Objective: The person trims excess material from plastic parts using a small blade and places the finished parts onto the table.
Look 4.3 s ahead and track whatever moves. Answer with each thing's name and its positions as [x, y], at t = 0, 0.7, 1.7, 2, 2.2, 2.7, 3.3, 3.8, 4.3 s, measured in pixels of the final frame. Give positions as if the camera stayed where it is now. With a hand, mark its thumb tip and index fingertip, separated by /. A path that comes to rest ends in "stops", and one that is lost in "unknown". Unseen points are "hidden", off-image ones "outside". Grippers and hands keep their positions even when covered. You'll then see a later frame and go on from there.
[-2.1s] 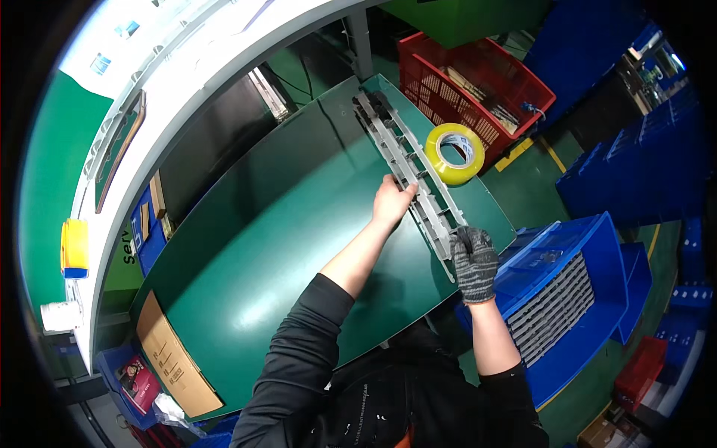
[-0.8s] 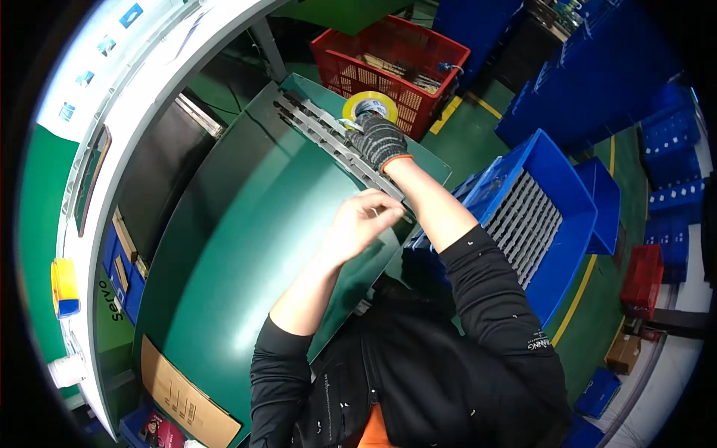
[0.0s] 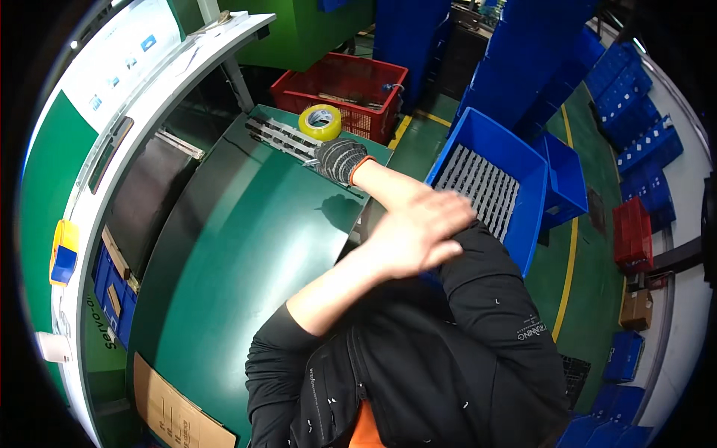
small trimming blade: [311, 164] [328, 155] [316, 187] [303, 205] [293, 219] [269, 255] [294, 251] [312, 247] [321, 260]
left hand: [456, 245]/[468, 216] [423, 245]/[414, 238] [274, 202]/[265, 207] [227, 210]/[228, 214] [227, 228]/[230, 231] [244, 225]/[246, 231] [351, 232]/[339, 211] [267, 309]/[253, 305] [280, 315]/[250, 307]
right hand: [317, 161]/[318, 159] [322, 158]/[338, 153] [306, 199]/[311, 200] [269, 307]/[260, 288] [261, 325]/[254, 303] [272, 262]/[271, 247] [378, 224]/[375, 223] [315, 256]/[312, 261] [324, 261]/[326, 255]

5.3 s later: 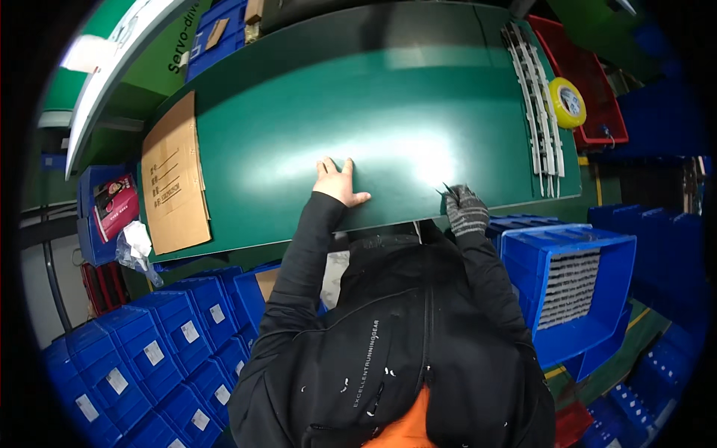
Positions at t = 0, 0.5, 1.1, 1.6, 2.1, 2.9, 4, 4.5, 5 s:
long gray finned plastic part: hidden hidden hidden hidden [351, 14] [344, 152] [334, 206] [344, 211] [340, 206]
long gray finned plastic part: hidden hidden hidden hidden [362, 2] [358, 135] stops
small trimming blade: [449, 190] [476, 194] hidden hidden hidden [416, 169] [383, 164] [371, 184] [371, 202]
left hand: [365, 197]/[346, 159] [295, 71]/[292, 69] [278, 18]/[271, 10] outside [363, 49]/[357, 50] [351, 176]/[334, 161] [329, 217]/[347, 201] [336, 223]/[352, 212] [337, 220]/[353, 208]
right hand: [450, 195]/[454, 192] [477, 198]/[474, 199] [493, 221]/[483, 215] [466, 227]/[475, 218] [472, 209]/[466, 209] [411, 182]/[404, 183] [393, 170]/[390, 176] [389, 183]/[388, 187] [381, 208]/[385, 199]

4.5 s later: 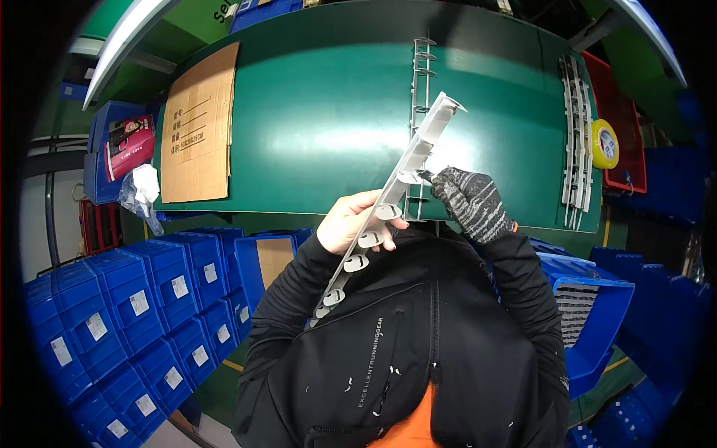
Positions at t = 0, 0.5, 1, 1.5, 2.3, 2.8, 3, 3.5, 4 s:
long gray finned plastic part: [390, 196] [387, 191] [388, 194] [425, 189] [432, 201] [431, 187] [423, 181] [437, 182] [409, 184]
small trimming blade: [426, 176] [421, 194] [473, 161] [543, 115] [500, 152] [477, 171] [471, 172] [453, 176] [433, 191]
left hand: [382, 207]/[396, 200] [383, 204]/[397, 196] [385, 199]/[404, 196] [377, 215]/[392, 199] [387, 221]/[405, 211] [392, 209]/[401, 210] [391, 201]/[395, 197] [400, 212]/[401, 200] [403, 216]/[402, 209]
right hand: [446, 179]/[440, 183] [431, 203]/[435, 195] [465, 177]/[453, 178] [537, 124]/[500, 118] [481, 172]/[470, 169] [479, 176]/[468, 185] [489, 176]/[483, 175] [457, 172]/[456, 172] [450, 190]/[448, 191]

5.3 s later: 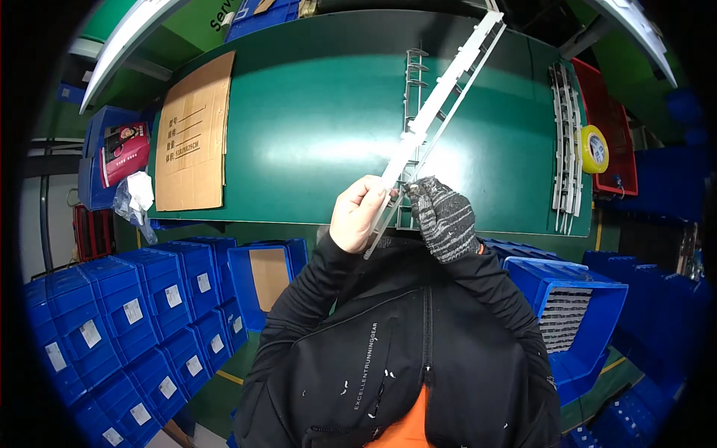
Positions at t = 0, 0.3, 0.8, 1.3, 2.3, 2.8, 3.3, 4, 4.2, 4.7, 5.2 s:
long gray finned plastic part: [432, 121] [439, 118] [419, 162] [437, 136] [367, 144] [378, 125] stops
long gray finned plastic part: [411, 132] [411, 132] [411, 132] [411, 132] [413, 133] [381, 142] [229, 189] [344, 256] [345, 256] [348, 254] [351, 252]
small trimming blade: [408, 188] [410, 187] [455, 157] [442, 132] [405, 162] hidden hidden [391, 197] stops
left hand: [379, 189]/[389, 195] [385, 189]/[394, 194] [383, 190]/[387, 200] [394, 194]/[405, 183] [351, 173]/[363, 169] [308, 101]/[312, 94] [160, 101]/[182, 88] [376, 177]/[386, 183] [381, 178]/[390, 184] stops
right hand: [419, 200]/[413, 191] [421, 199]/[419, 192] [448, 173]/[438, 177] [433, 149]/[427, 151] [404, 171]/[421, 162] [421, 207]/[421, 195] [442, 173]/[435, 161] [399, 210]/[400, 203] [406, 205]/[410, 203] [402, 209]/[402, 204] [398, 210]/[397, 195]

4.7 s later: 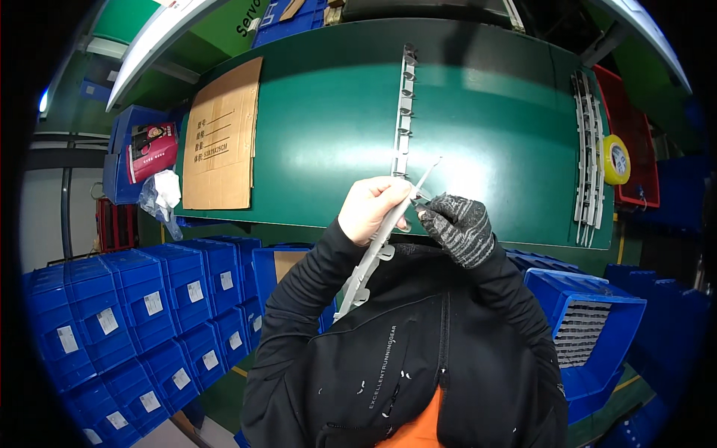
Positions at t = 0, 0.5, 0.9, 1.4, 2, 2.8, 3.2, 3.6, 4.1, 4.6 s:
long gray finned plastic part: [370, 260] [372, 258] [372, 259] [373, 257] [259, 203] [447, 199] [468, 224] [464, 214] [441, 198] [409, 195]
small trimming blade: [419, 206] [419, 205] [419, 209] [442, 192] [473, 182] hidden hidden hidden [525, 139] [467, 183]
left hand: [404, 185]/[414, 192] [406, 185]/[416, 192] [407, 188]/[416, 193] [407, 191]/[416, 195] [190, 168]/[204, 160] [320, 178]/[329, 181] [392, 111]/[395, 115] [393, 106]/[388, 111] [422, 158]/[439, 154] [413, 164]/[434, 187]
right hand: [424, 217]/[424, 212] [420, 219]/[419, 204] [421, 219]/[421, 209] [440, 204]/[439, 211] [469, 189]/[468, 186] [543, 166]/[536, 165] [556, 183]/[549, 176] [548, 176]/[543, 170] [499, 146]/[494, 141] [465, 186]/[467, 177]

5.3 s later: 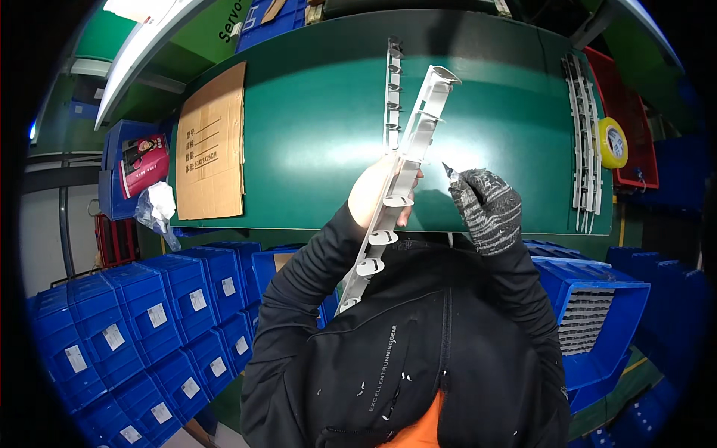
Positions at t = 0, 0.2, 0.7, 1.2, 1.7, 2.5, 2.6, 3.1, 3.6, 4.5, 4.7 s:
long gray finned plastic part: [395, 190] [396, 190] [388, 187] [399, 199] [398, 176] [468, 166] [474, 161] [448, 148] [469, 131] [454, 148] [474, 141]
small trimming blade: [449, 172] [431, 187] [463, 174] [447, 158] hidden hidden hidden [452, 172] [443, 184] [460, 166] [490, 160]
left hand: [396, 160]/[418, 175] [393, 159]/[417, 174] [388, 154]/[408, 171] [408, 173]/[398, 189] [411, 170]/[395, 182] [381, 195]/[393, 186] [374, 207]/[385, 202] [387, 188]/[386, 212] [416, 180]/[417, 199] [447, 206]/[441, 194] [424, 194]/[411, 164]
right hand: [457, 187]/[460, 186] [441, 198]/[444, 195] [464, 186]/[460, 187] [462, 174]/[459, 170] [460, 189]/[449, 200] [556, 132]/[547, 127] [576, 121]/[566, 116] [461, 183]/[455, 181] [461, 193]/[455, 191] [448, 182]/[463, 163] [478, 177]/[486, 164]

